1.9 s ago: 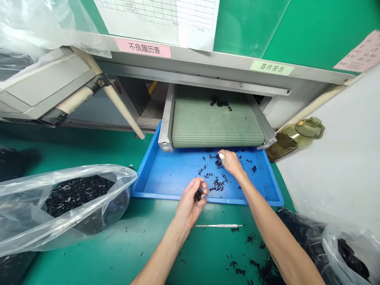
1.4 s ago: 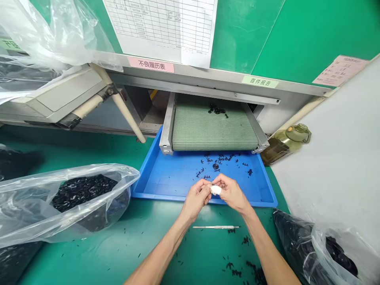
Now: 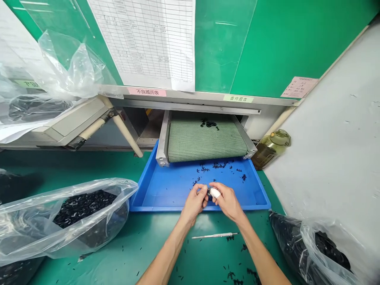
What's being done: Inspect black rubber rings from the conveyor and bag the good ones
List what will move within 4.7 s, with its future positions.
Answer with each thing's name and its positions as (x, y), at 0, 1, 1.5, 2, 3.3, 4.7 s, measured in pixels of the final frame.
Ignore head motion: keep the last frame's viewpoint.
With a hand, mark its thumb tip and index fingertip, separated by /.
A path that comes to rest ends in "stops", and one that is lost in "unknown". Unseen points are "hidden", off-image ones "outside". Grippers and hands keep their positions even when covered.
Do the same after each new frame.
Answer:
handful of black rubber rings: (208, 194) (223, 210) hidden hidden hidden hidden
left hand: (208, 185)/(207, 191) (225, 199)/(226, 195) outside (347, 266)/(354, 260) (214, 204)/(223, 197) (279, 273)/(277, 253)
right hand: (215, 193)/(206, 186) (236, 194)/(229, 190) (231, 193)/(231, 189) (238, 169)/(239, 165) (248, 197)/(241, 194) (223, 199)/(213, 198)

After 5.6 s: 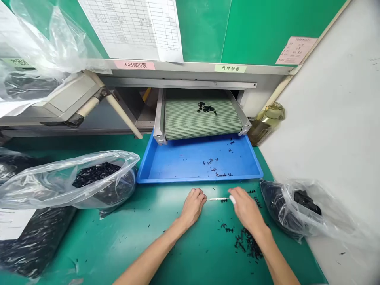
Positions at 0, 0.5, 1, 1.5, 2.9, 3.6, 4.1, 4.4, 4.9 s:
thin white-handled pick tool: (218, 199) (208, 193) (208, 198) hidden (249, 162) (243, 164) (231, 128) (226, 119) (227, 132)
small black rubber ring: hidden hidden (200, 110) (202, 107) (208, 139) (206, 142) (193, 149) hidden hidden
small black rubber ring: hidden hidden hidden hidden (199, 108) (199, 108) (199, 108) (194, 104) (178, 137)
left hand: (205, 199)/(206, 201) (200, 186)/(203, 182) (197, 120)/(197, 116) (201, 111)/(202, 111) (210, 142)/(210, 140) (208, 146)/(208, 142) (197, 151)/(194, 148) (187, 146)/(189, 145) (186, 141)/(190, 140)
right hand: (239, 202)/(226, 194) (223, 201)/(210, 195) (225, 208)/(211, 197) unknown

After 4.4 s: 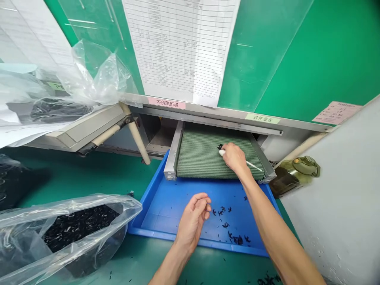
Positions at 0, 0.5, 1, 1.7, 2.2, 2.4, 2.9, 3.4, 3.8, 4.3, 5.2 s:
thin white-handled pick tool: (251, 165) (255, 186) (263, 226) (266, 223) (261, 187) (259, 178) (249, 203) (232, 243) (263, 235) (266, 250) (250, 253)
small black rubber ring: (220, 147) (205, 198) (204, 203) (207, 218) (206, 199) (201, 205) hidden hidden hidden hidden hidden
small black rubber ring: hidden (221, 152) (221, 152) (221, 152) (221, 152) (221, 152) (212, 184) (205, 205) (203, 209) (206, 206) (208, 205)
left hand: (206, 198)/(208, 195) (208, 195)/(213, 193) (207, 199)/(212, 196) (208, 205)/(212, 217) (205, 196)/(208, 201) (203, 199)/(203, 199) (201, 192)/(207, 187) (203, 202)/(207, 203) (200, 202)/(208, 208) (203, 204)/(204, 202) (209, 206)/(206, 204)
right hand: (221, 152)/(219, 152) (221, 201)/(209, 192) (225, 210)/(214, 202) (230, 216)/(215, 214) (226, 191)/(219, 187) (230, 160)/(227, 157) (214, 187)/(210, 182) (225, 217)/(213, 205) (224, 217)/(213, 211) (225, 221)/(215, 214) (217, 215)/(209, 212)

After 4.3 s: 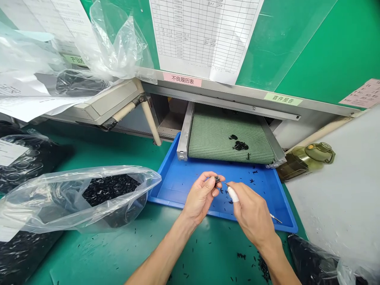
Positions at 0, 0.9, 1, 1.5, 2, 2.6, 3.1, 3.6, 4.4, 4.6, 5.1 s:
thin white-handled pick tool: (273, 217) (256, 220) (260, 211) (277, 178) hidden hidden (276, 222) (269, 209) (265, 232) (263, 255) hidden
small black rubber ring: (217, 180) (218, 180) (218, 181) (209, 181) hidden hidden hidden hidden hidden hidden hidden
small black rubber ring: (234, 137) (234, 137) (234, 137) (234, 137) (234, 140) (219, 185) (219, 189) (216, 194) (217, 200) (220, 203) (209, 195)
left hand: (215, 178)/(216, 177) (220, 181)/(217, 179) (219, 181)/(217, 179) (211, 179)/(211, 177) (210, 175)/(214, 175) (218, 184)/(220, 181) (218, 187)/(221, 185) (212, 184)/(220, 198) (216, 193)/(212, 207) (218, 199)/(216, 211) (207, 192)/(209, 193)
right hand: (236, 193)/(226, 188) (227, 189)/(219, 187) (226, 187)/(217, 187) (249, 156)/(241, 152) (235, 149)/(230, 150) (237, 196)/(223, 186) (240, 202)/(229, 193) (237, 203)/(223, 197) (228, 211)/(220, 211) (228, 213)/(221, 213) (256, 208)/(243, 195)

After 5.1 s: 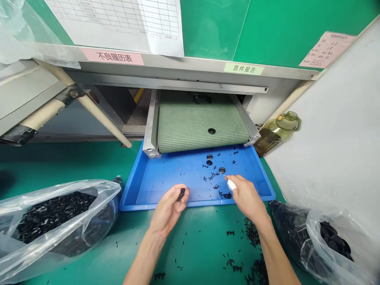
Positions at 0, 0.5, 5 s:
small black rubber ring: (182, 192) (167, 203) hidden
left hand: (182, 188)/(185, 189) (171, 200)/(174, 195) outside/(18, 246)
right hand: (235, 190)/(222, 181) (223, 231)/(206, 225) unknown

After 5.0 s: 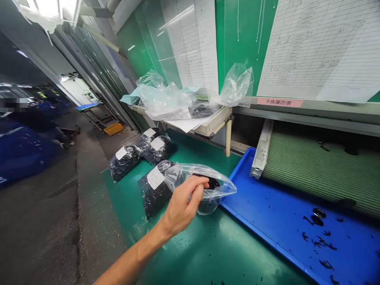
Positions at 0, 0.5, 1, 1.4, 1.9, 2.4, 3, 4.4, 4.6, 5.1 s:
black rubber ring: hidden (305, 269) (294, 269) (315, 272) (299, 265) (285, 257) (301, 272) (298, 246) (304, 262) (312, 272)
black rubber ring: (317, 220) (317, 220) (333, 225) (330, 251) (320, 275) (287, 249) hidden hidden hidden hidden
black rubber ring: (347, 203) (347, 203) (347, 203) (347, 203) (347, 203) (321, 232) (364, 270) hidden hidden hidden
black rubber ring: (319, 212) (319, 212) (319, 212) (319, 212) (319, 212) (319, 212) (319, 212) (301, 226) (304, 247) (295, 245)
left hand: (208, 192)/(215, 186) (314, 271)/(308, 260) (302, 257)/(302, 261) (325, 254)/(329, 260) (327, 272)/outside (292, 243)/(300, 247) (314, 254)/(312, 265) (305, 228)/(304, 236) (321, 248)/(313, 257) (322, 254)/(315, 274)

